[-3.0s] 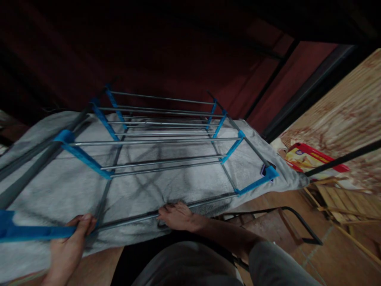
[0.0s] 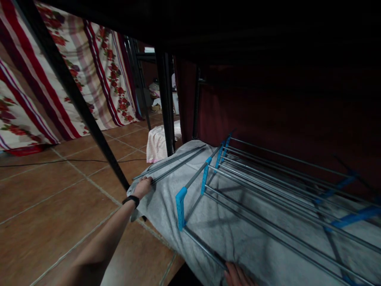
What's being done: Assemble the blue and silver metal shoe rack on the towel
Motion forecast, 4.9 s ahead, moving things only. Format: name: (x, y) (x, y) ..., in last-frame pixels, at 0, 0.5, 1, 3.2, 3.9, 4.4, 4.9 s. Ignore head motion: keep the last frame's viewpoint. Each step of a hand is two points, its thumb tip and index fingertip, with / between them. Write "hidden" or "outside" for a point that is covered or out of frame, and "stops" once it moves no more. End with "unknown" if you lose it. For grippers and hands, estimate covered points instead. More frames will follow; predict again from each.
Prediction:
blue and silver metal shoe rack: hidden hidden (260, 204) (262, 207) (266, 209) stops

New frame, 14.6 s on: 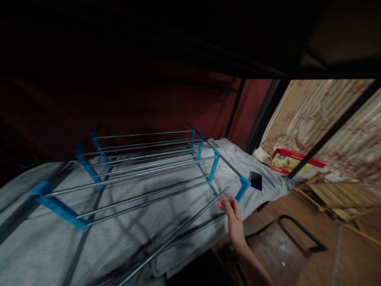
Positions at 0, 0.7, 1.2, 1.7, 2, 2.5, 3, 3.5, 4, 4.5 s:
blue and silver metal shoe rack: (152, 179) (152, 179) (152, 179) (152, 179) (152, 179) (141, 194) stops
silver metal rod: hidden (186, 229) (182, 228) (152, 246) (160, 245) (154, 240) (151, 239) (149, 235) stops
right hand: (227, 202)/(226, 196) (236, 193)/(229, 193) (238, 194)/(227, 196) (168, 258)/(156, 247) (166, 249)/(141, 249) (167, 241)/(147, 242) (164, 239)/(147, 235) (164, 235)/(146, 232) (162, 236)/(145, 231) (160, 238)/(144, 234)

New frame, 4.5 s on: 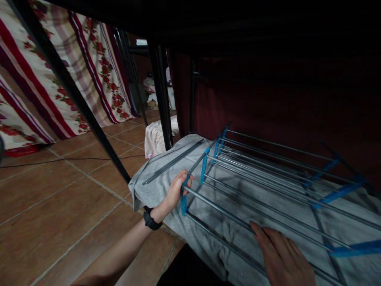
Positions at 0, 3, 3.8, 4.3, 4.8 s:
blue and silver metal shoe rack: (258, 191) hidden (256, 185) stops
silver metal rod: (255, 231) (271, 238) (245, 222) (242, 222) (242, 223)
right hand: (265, 245)/(251, 225) (268, 240)/(260, 229) (242, 229)/(239, 217) stops

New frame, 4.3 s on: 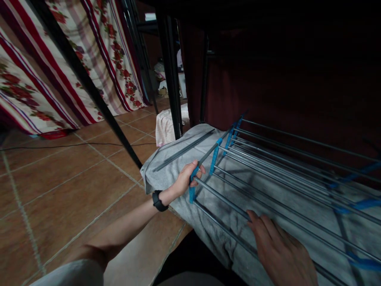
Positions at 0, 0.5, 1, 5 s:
blue and silver metal shoe rack: (271, 180) (271, 182) (272, 183) (287, 188)
silver metal rod: (255, 221) (254, 222) (255, 223) (283, 245)
left hand: (196, 161)/(205, 173) (197, 161)/(205, 173) (197, 162)/(205, 173) (196, 163)/(195, 169)
right hand: (254, 230)/(249, 216) (255, 229)/(249, 214) (254, 230)/(249, 215) outside

